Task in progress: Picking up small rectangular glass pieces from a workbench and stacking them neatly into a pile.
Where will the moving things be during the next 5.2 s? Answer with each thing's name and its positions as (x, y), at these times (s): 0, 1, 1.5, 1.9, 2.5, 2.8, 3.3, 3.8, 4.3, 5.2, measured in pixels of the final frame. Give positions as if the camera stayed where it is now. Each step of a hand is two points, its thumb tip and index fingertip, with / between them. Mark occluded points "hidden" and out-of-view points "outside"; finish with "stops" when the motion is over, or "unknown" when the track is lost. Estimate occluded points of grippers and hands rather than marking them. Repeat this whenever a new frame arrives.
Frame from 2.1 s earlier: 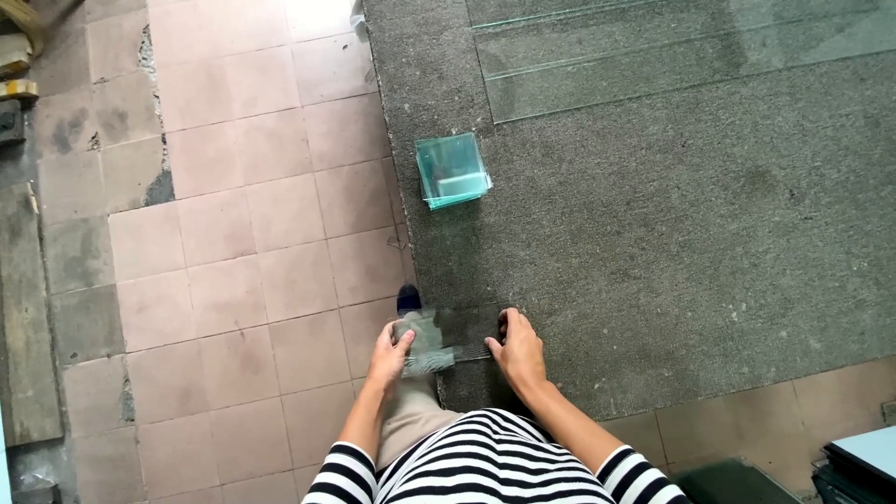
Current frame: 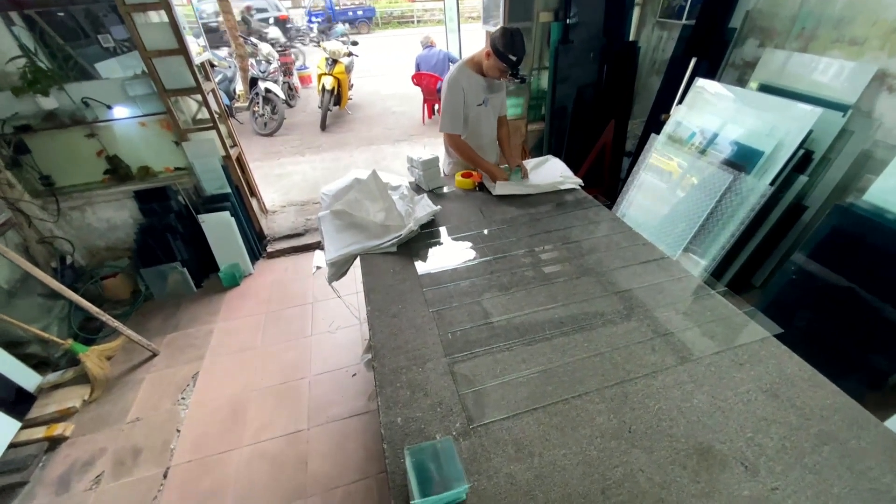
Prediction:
stack of green glass squares: (435, 472) (435, 472) (435, 472) (435, 472) (436, 469) (434, 463) (434, 477) (427, 445) (431, 462) (431, 463)
small bunch of glass squares: hidden hidden (435, 496) (420, 448) hidden hidden hidden hidden hidden hidden

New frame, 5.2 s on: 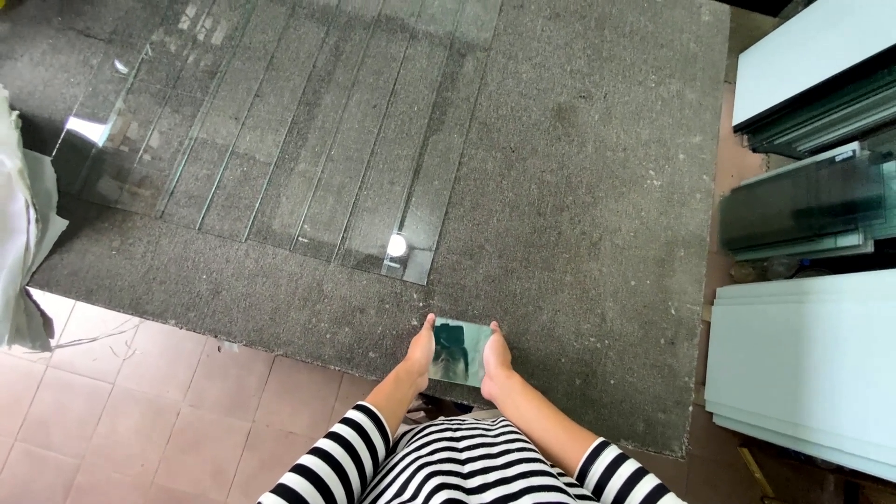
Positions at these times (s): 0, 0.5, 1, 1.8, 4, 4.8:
stack of green glass squares: (459, 351) (461, 351) (474, 351) (497, 348) hidden hidden
left hand: (430, 312)/(430, 331) (431, 317)/(428, 335) (437, 315)/(439, 334) (469, 300)/(463, 314) outside outside
right hand: (489, 317)/(463, 334) (492, 328)/(479, 329) (517, 324)/(516, 353) (544, 315)/(507, 329) unknown

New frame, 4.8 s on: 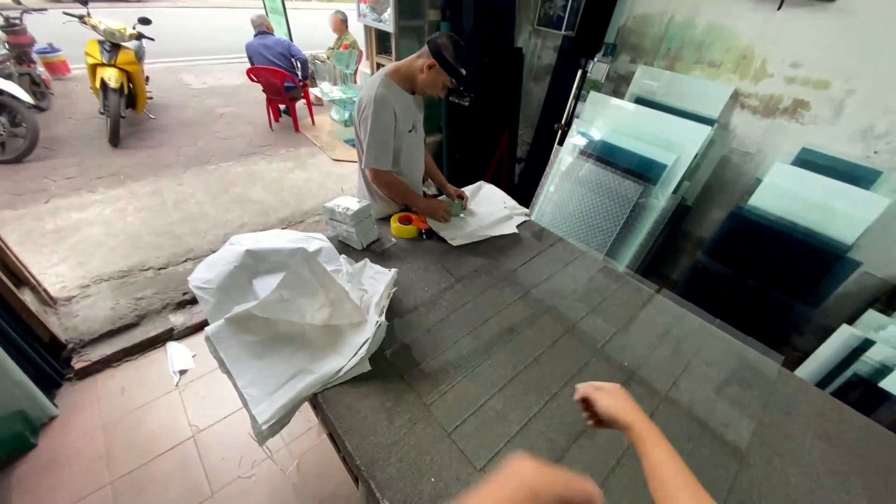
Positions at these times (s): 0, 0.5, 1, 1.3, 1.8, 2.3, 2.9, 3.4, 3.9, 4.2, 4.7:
long clear glass strip: (704, 441) (704, 441) (704, 441) (704, 441) (716, 457) (722, 454) (722, 480) outside outside outside outside

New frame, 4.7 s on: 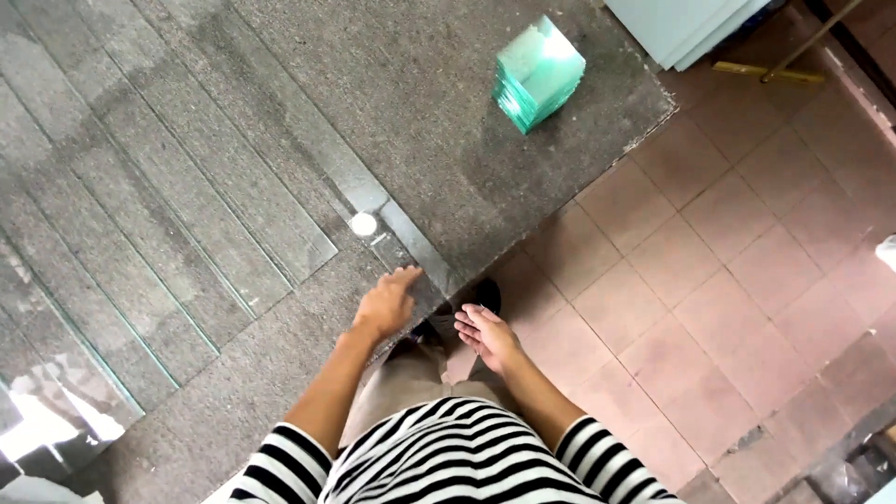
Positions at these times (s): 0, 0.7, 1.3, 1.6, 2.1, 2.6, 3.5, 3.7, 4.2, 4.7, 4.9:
long clear glass strip: (325, 151) (298, 130) (284, 115) (286, 133) (321, 170) (324, 160) (303, 153) (303, 162) (320, 179) (335, 195) (342, 203)
small bunch of glass squares: hidden hidden (479, 310) (479, 320) (467, 327) (461, 327) (468, 318) (470, 319) (451, 320) (462, 334) (461, 330)
left hand: (407, 301)/(418, 268) (379, 271)/(378, 231) (371, 273)/(376, 230) (375, 278)/(380, 235) (390, 303)/(400, 264) (384, 262)/(380, 214) (384, 266)/(382, 215) (385, 267)/(383, 217) (365, 291)/(400, 247) (397, 313)/(422, 270) (403, 300)/(412, 257)
right hand: (466, 307)/(463, 306) (466, 311)/(462, 307) (492, 319)/(493, 318) (487, 327)/(488, 325) (464, 321)/(461, 315) (460, 318)/(456, 313) (479, 329)/(476, 323) (482, 334)/(480, 327) (453, 324)/(452, 318) (467, 334)/(467, 334) (455, 326)/(464, 320)

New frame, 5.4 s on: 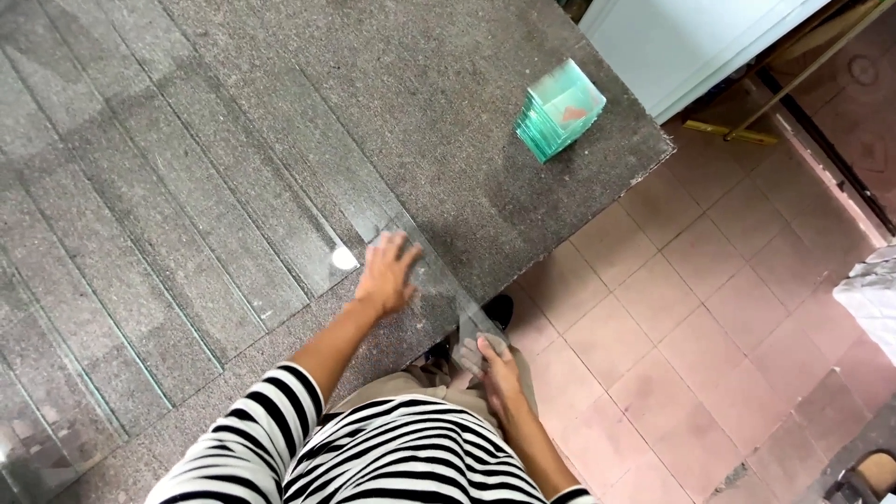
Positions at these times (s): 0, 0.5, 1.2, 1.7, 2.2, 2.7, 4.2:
long clear glass strip: (371, 210) (366, 205) (393, 234) (391, 237) (394, 230) (401, 242) (406, 263)
small bunch of glass squares: (479, 343) (481, 342) (483, 350) (508, 343) (486, 337) (473, 338) (474, 354)
left hand: (416, 289)/(420, 246) (403, 283)/(404, 231) (426, 323)/(439, 280) (427, 307)/(430, 283) (412, 263)/(391, 211) (422, 287)/(405, 231) (399, 271)/(390, 216)
right hand: (479, 338)/(479, 334) (493, 349)/(491, 343) (486, 349)/(488, 341) (523, 352)/(521, 346) (487, 342)/(488, 335) (482, 342)/(484, 336) (487, 353)/(487, 354)

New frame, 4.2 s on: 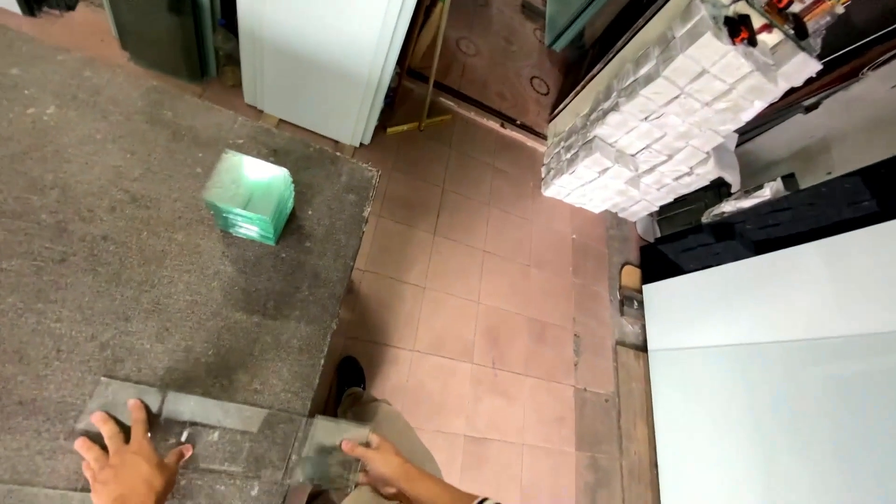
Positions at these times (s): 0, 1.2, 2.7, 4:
long clear glass strip: (193, 431) (214, 437) (246, 438) hidden
small bunch of glass squares: (333, 451) (313, 448) (315, 442) (267, 441)
left hand: (192, 445)/(131, 401) (240, 456)/(189, 412) (239, 492)/(237, 441) (253, 473)/(233, 474)
right hand: (344, 439)/(346, 438) (317, 439)/(327, 437) (315, 438)/(331, 425) (251, 448)/(257, 404)

